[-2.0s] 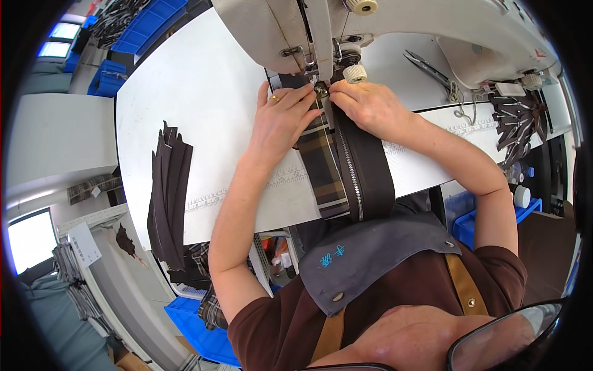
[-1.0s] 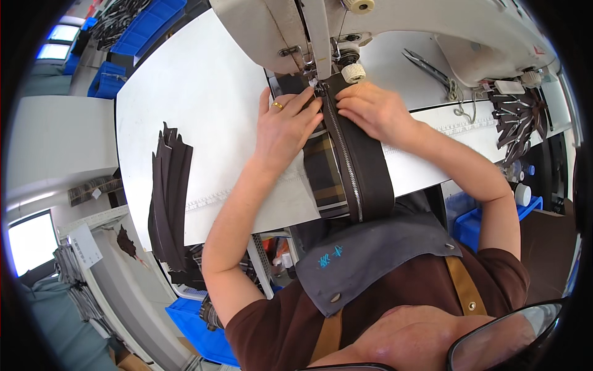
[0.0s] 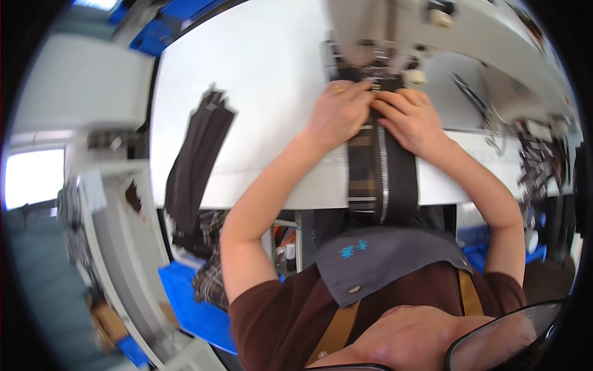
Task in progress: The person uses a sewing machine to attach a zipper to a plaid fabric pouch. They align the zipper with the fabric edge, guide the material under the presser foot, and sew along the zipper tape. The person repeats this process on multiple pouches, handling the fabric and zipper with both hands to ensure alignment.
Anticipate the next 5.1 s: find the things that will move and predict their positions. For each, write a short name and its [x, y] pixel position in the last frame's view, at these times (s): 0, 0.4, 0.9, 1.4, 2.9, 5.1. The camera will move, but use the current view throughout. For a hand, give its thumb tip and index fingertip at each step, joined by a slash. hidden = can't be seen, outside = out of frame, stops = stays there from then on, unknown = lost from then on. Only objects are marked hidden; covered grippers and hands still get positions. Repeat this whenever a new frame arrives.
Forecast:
plaid fabric panel with zipper: [378, 148] [379, 129] [376, 142] [375, 149] [385, 152] [378, 144]
dark brown fabric strip: hidden [195, 163] [284, 186] [308, 195] [355, 158] [351, 156]
left hand: [365, 106]/[369, 94] [195, 137]/[192, 135] [291, 196]/[288, 180] [302, 182]/[309, 155] [356, 122]/[371, 95] [360, 121]/[370, 92]

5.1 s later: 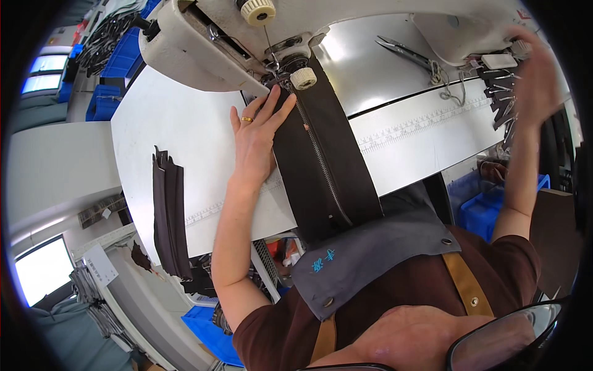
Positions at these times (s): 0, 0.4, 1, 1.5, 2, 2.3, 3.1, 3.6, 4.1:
dark brown fabric strip: [298, 167] [305, 166] [307, 165] [294, 168] [299, 170] [305, 165] [312, 162] stops
left hand: [296, 128]/[294, 96] [293, 127]/[297, 94] [287, 125]/[298, 94] [286, 125]/[291, 95] [285, 125]/[295, 96] [282, 128]/[299, 100] [298, 131]/[301, 103] [291, 124]/[297, 93] [291, 121]/[296, 96]

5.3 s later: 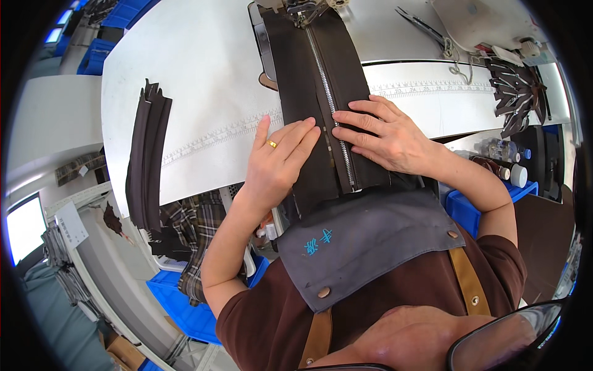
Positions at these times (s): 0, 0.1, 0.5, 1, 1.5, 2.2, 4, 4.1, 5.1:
plaid fabric panel with zipper: [337, 107] [338, 107] [337, 105] [339, 104] [336, 92] [332, 84] [324, 95] [324, 94] [317, 83]
dark brown fabric strip: [302, 109] [306, 109] [306, 108] [311, 111] [310, 103] [306, 96] [284, 37] [284, 37] [282, 29]
left hand: [303, 151]/[316, 131] [311, 148]/[321, 128] [318, 150]/[325, 130] [297, 93]/[304, 71] [302, 66]/[296, 45] [302, 66]/[299, 46] [297, 66]/[305, 53] [297, 66]/[305, 54] [293, 47]/[297, 34]
right hand: [357, 148]/[342, 131] [357, 148]/[342, 133] [357, 151]/[344, 136] [364, 150]/[340, 138] [364, 151]/[341, 138] [357, 132]/[335, 115] [338, 70]/[319, 57] [338, 70]/[319, 57] [311, 44]/[308, 32]

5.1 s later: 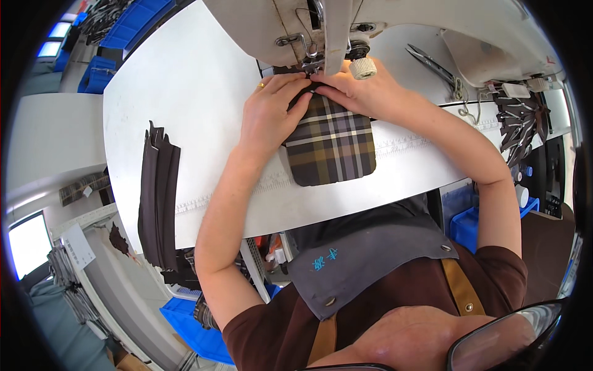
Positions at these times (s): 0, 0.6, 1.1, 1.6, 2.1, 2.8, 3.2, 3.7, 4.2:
plaid fabric panel with zipper: [329, 134] [317, 129] [324, 120] [327, 136] [330, 131] [327, 122] [325, 119] [325, 115] [330, 108]
left hand: [303, 94]/[308, 79] [305, 80]/[305, 74] [305, 81]/[304, 76] [301, 84]/[303, 79] [292, 93]/[307, 84] [290, 86]/[305, 79] [290, 87]/[305, 80] [288, 85]/[304, 77] [294, 75]/[298, 64]
right hand: [322, 91]/[319, 78] [338, 153]/[327, 126] [355, 147]/[339, 133] [323, 154]/[304, 109] [348, 94]/[323, 84] [344, 88]/[327, 79] [339, 88]/[318, 82] [338, 85]/[314, 78] [350, 84]/[332, 76]

